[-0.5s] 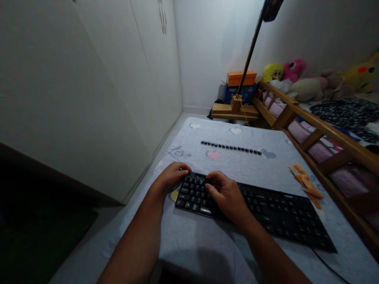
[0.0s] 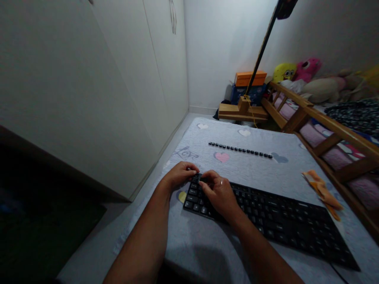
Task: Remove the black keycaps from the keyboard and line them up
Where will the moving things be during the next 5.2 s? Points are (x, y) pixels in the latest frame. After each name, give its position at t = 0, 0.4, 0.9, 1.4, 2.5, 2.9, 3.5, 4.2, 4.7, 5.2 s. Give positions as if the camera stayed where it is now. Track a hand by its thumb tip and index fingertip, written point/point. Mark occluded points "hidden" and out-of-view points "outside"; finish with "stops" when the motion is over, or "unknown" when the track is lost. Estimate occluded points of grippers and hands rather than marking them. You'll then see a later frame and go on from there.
wire keycap puller: (210, 181) (207, 181) (204, 182) (209, 180) (207, 185) (206, 185) stops

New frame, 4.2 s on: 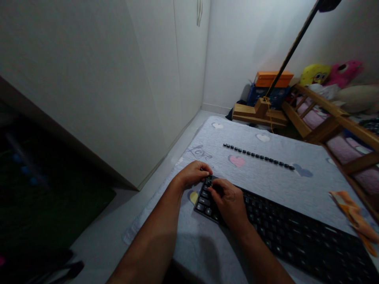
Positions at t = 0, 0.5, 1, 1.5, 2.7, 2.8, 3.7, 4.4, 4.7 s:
wire keycap puller: (219, 189) (218, 189) (218, 189) (221, 186) (219, 184) (218, 185) (225, 176) (236, 179) (258, 196)
black keycap: hidden hidden hidden hidden (207, 181) (207, 181) (211, 176) (213, 174) (211, 164)
left hand: (209, 176)/(212, 176) (208, 176)/(212, 176) (208, 176)/(212, 176) (209, 177)/(212, 177) (207, 178)/(212, 177) (207, 177)/(212, 177) (209, 176)/(212, 173) (212, 178)/(214, 174) (210, 168)/(213, 163)
right hand: (211, 187)/(210, 185) (211, 187)/(209, 186) (211, 188)/(210, 186) (212, 186)/(210, 186) (211, 185)/(210, 184) (211, 185)/(210, 184) (215, 179)/(215, 179) (223, 179)/(224, 179) (242, 194)/(241, 194)

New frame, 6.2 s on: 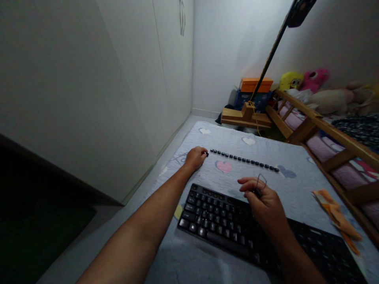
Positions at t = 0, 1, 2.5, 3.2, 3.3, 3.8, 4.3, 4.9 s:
wire keycap puller: (258, 191) (265, 205) (263, 205) (263, 205) (263, 205) (274, 202) (229, 201) (212, 204)
left hand: (205, 155)/(207, 152) (209, 154)/(210, 151) (209, 155)/(211, 152) (209, 155)/(211, 152) (209, 156)/(211, 152) (203, 162)/(206, 160) (199, 175)/(204, 174) (198, 177)/(203, 176)
right hand: (247, 192)/(243, 193) (256, 205)/(251, 205) (256, 205)/(250, 206) (254, 203)/(249, 205) (254, 203)/(250, 206) (261, 196)/(249, 202) (218, 202)/(215, 197) (204, 204)/(201, 198)

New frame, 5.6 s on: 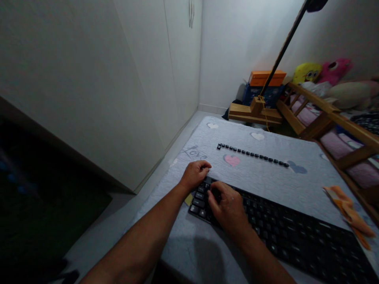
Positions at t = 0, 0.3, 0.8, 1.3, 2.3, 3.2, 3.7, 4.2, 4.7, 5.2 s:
wire keycap puller: (218, 194) (218, 193) (220, 194) (220, 193) (217, 191) (221, 182) (219, 185) (219, 182) (223, 179) (232, 177)
black keycap: hidden hidden hidden hidden hidden (208, 184) (208, 184) (208, 184) (210, 182) (216, 178)
left hand: (207, 170)/(211, 169) (207, 170)/(212, 169) (207, 170)/(211, 169) (208, 172)/(212, 171) (208, 173)/(212, 171) (209, 173)/(213, 173) (208, 173)/(213, 172) (208, 173)/(213, 172) (209, 173)/(213, 173) (215, 182)/(217, 177)
right hand: (211, 192)/(209, 190) (211, 191)/(208, 190) (214, 193)/(210, 192) (213, 191)/(210, 190) (210, 191)/(211, 189) (212, 184)/(212, 184) (210, 186)/(211, 185) (211, 184)/(211, 183) (213, 182)/(215, 181) (221, 178)/(223, 179)

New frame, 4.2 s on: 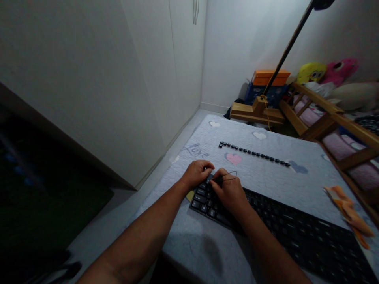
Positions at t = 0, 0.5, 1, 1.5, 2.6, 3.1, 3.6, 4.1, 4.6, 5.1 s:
wire keycap puller: (220, 179) (224, 176) (233, 174) (232, 172) (233, 147) (230, 147) (230, 147) (230, 147) (237, 159) (249, 184)
black keycap: (210, 181) (211, 179) (218, 175) (218, 172) (226, 146) stops
left hand: (210, 170)/(214, 170) (211, 170)/(215, 170) (216, 179)/(219, 174) (216, 175)/(219, 170) (210, 166)/(212, 163) (210, 166)/(212, 164) (210, 165)/(212, 164) (210, 165)/(212, 164) (210, 166)/(212, 165) (212, 171)/(216, 170)
right hand: (212, 181)/(213, 179) (215, 179)/(216, 178) (223, 175)/(225, 176) (228, 175)/(221, 170) (229, 149)/(227, 147) stops

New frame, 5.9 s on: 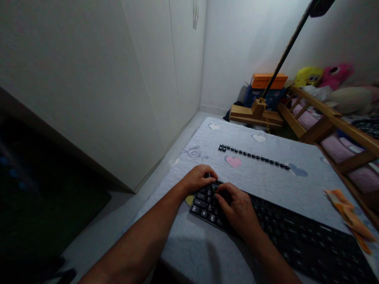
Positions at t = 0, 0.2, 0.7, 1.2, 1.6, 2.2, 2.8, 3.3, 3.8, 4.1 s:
wire keycap puller: (227, 196) (228, 197) (230, 193) (228, 192) (227, 192) (227, 187) (237, 184) (237, 186) (243, 187) (237, 186)
black keycap: hidden hidden (214, 187) (214, 187) (214, 187) (214, 187) (220, 184) (221, 184) (222, 185) (222, 181)
left hand: (214, 180)/(217, 180) (214, 181)/(217, 180) (212, 183)/(217, 183) (208, 182)/(216, 180) (213, 177)/(215, 179) (215, 178)/(214, 180) (218, 186)/(221, 180) stops
right hand: (219, 195)/(217, 194) (220, 195)/(218, 195) (220, 192)/(219, 193) (220, 192)/(219, 191) (219, 192)/(217, 191) (219, 188)/(218, 188) (227, 184)/(227, 185) (227, 185)/(226, 185) (236, 179)/(230, 184) (231, 183)/(225, 179)

